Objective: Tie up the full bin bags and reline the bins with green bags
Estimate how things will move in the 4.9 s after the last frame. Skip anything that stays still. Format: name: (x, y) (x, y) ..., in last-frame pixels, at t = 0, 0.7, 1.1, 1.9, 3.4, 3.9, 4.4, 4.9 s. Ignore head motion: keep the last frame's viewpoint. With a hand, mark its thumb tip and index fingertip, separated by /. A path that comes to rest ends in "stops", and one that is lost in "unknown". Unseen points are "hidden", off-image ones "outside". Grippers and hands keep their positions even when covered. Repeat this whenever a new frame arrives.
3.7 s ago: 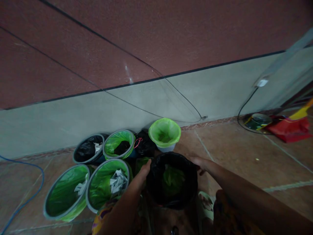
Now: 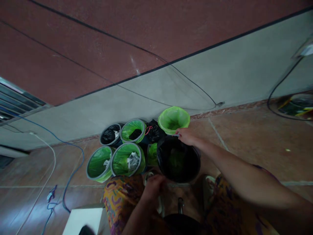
black bin bag with red drawstring: (178, 159) (179, 160) (178, 164) (181, 163) (180, 166) (181, 164) stops
left hand: (165, 177)/(164, 184) (156, 154)/(157, 152) (163, 133)/(165, 133) (173, 157)/(176, 158) (180, 152)/(182, 151) (177, 148)/(176, 157) (173, 148)/(174, 149) (171, 154)/(174, 147)
right hand: (180, 137)/(176, 135) (173, 137)/(171, 138) (166, 157)/(162, 150) (169, 136)/(172, 142) (175, 155)/(179, 161) (176, 145)/(173, 137) (177, 152)/(178, 157) (174, 148)/(167, 150)

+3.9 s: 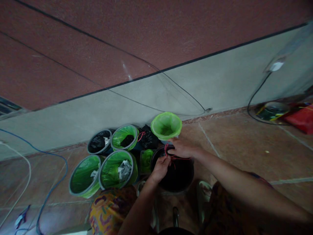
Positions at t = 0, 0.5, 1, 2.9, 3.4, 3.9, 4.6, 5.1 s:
left hand: (170, 155)/(170, 165) (167, 156)/(167, 156) (165, 162)/(167, 154) (165, 167)/(164, 177) (173, 161)/(171, 159) (167, 158)/(170, 160) (165, 157)/(168, 158) (164, 155)/(164, 160)
right hand: (169, 153)/(167, 144) (171, 160)/(172, 165) (167, 155)/(161, 157) (174, 140)/(172, 144) (162, 151)/(162, 152) (169, 164)/(161, 156) (168, 164)/(164, 161) (167, 161)/(163, 159)

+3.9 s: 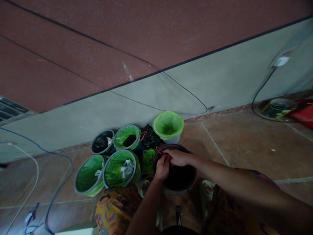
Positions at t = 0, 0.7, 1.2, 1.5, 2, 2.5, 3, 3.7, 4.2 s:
black bin bag with red drawstring: (177, 172) (177, 173) (177, 174) (177, 175) (178, 173) (178, 174) (178, 172) (176, 171) (170, 172)
left hand: (169, 158)/(172, 159) (167, 156)/(171, 157) (166, 154)/(166, 159) (167, 156)/(167, 162) (168, 166)/(168, 162) (168, 167)/(171, 168) (166, 174)/(170, 177) (173, 174)/(174, 173) (167, 157)/(168, 161)
right hand: (172, 163)/(163, 155) (171, 163)/(166, 160) (169, 160)/(165, 158) (169, 161)/(168, 164) (172, 164)/(170, 165) (173, 167)/(170, 169) (176, 161)/(175, 163) (189, 180)/(176, 168) (175, 159)/(172, 161)

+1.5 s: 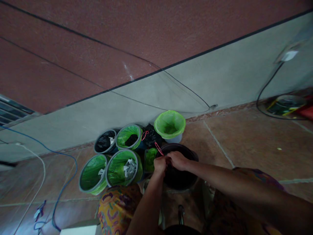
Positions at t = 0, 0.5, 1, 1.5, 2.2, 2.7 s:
black bin bag with red drawstring: (178, 174) (180, 172) (179, 174) (179, 171) (177, 170) (171, 171)
left hand: (168, 156)/(168, 161) (169, 165)/(169, 162) (169, 167)/(172, 167) (168, 173)/(171, 176) (175, 174)/(176, 173) (168, 156)/(169, 160)
right hand: (171, 161)/(169, 164) (174, 163)/(171, 165) (175, 167)/(171, 168) (178, 160)/(176, 163) (191, 179)/(178, 167) (176, 159)/(173, 160)

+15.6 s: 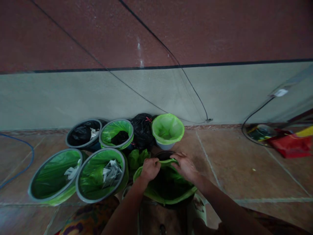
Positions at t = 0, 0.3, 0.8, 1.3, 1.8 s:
green bin bag: (167, 182) (168, 181) (171, 179) (171, 176) (170, 179)
left hand: (157, 162)/(159, 168) (164, 162)/(165, 155) (162, 157)/(162, 160) (162, 148)/(162, 153) (157, 153)/(157, 157)
right hand: (172, 164)/(170, 159) (172, 157)/(170, 161) (188, 158)/(187, 160) (181, 150)/(179, 155) unknown

